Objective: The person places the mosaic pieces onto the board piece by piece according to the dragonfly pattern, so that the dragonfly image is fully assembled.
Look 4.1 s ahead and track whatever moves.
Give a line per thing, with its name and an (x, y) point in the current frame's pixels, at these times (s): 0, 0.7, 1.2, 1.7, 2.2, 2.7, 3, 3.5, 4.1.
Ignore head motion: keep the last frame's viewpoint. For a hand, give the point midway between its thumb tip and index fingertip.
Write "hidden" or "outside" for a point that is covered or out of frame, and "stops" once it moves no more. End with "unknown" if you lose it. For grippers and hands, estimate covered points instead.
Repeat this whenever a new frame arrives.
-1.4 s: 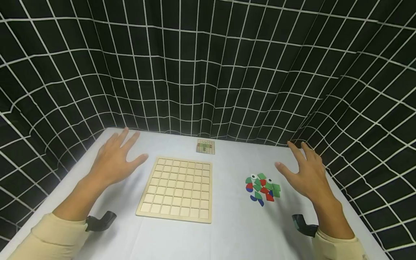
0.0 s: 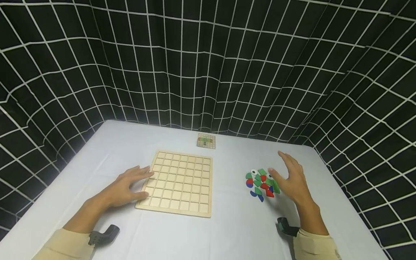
white round eye piece: (270, 176) (270, 176) (270, 176) (270, 176) (272, 174) (272, 173) (274, 172) (277, 161) (256, 155)
right hand: (279, 160) (275, 163) (276, 167) (277, 172) (277, 175) (276, 175) (277, 173) (280, 159) (260, 155)

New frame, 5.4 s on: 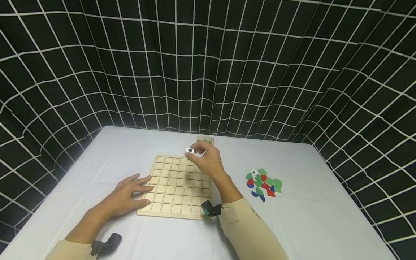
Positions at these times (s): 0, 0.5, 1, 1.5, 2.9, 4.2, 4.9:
white round eye piece: (190, 151) (179, 154) (175, 162) (176, 166) stops
right hand: (192, 152) (181, 155) (176, 162) (178, 166) (188, 149) (258, 154) (260, 165)

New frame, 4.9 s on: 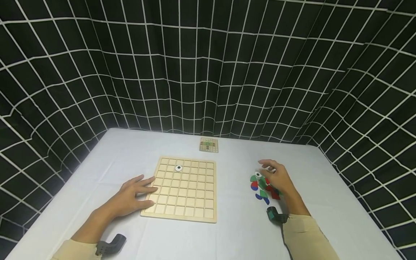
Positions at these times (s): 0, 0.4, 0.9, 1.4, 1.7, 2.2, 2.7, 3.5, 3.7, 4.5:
white round eye piece: (258, 175) (258, 175) (259, 172) (258, 172) (258, 173) (259, 172) (261, 163) (244, 150) (235, 151) (201, 154)
right hand: (264, 166) (264, 172) (262, 171) (263, 171) (263, 173) (263, 172) (265, 165) (249, 151) (238, 152) (205, 155)

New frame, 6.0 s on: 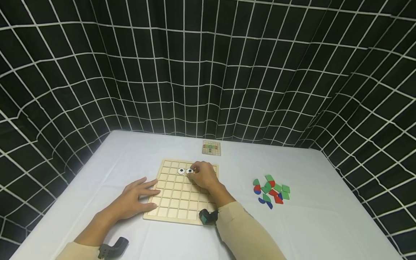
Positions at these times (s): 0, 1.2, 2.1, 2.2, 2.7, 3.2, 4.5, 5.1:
green quarter-circle piece: (256, 182) (256, 182) (256, 182) (256, 182) (256, 182) (255, 181) (257, 174) (241, 161)
right hand: (193, 171) (208, 158) (261, 161) (262, 163) (260, 170) (261, 176) (263, 175) (247, 162)

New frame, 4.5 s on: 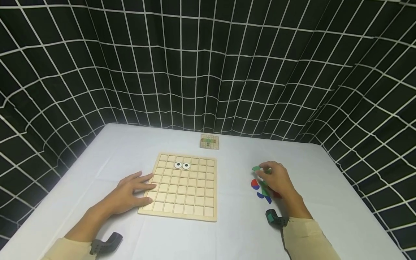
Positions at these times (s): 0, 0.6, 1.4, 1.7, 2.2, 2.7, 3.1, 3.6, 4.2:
green quarter-circle piece: (256, 169) (241, 155) (201, 153) (189, 158) (176, 165) (177, 171) stops
right hand: (262, 170) (247, 156) (207, 155) (194, 160) (180, 166) (182, 171) (181, 172) (181, 171) (191, 157)

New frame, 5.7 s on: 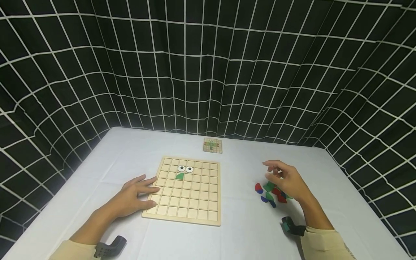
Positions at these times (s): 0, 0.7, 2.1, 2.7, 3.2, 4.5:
green quarter-circle piece: (267, 188) (267, 188) (270, 177) (264, 164) (246, 161) (190, 165)
right hand: (269, 170) (272, 185) (273, 176) (266, 164) (247, 160) (192, 165)

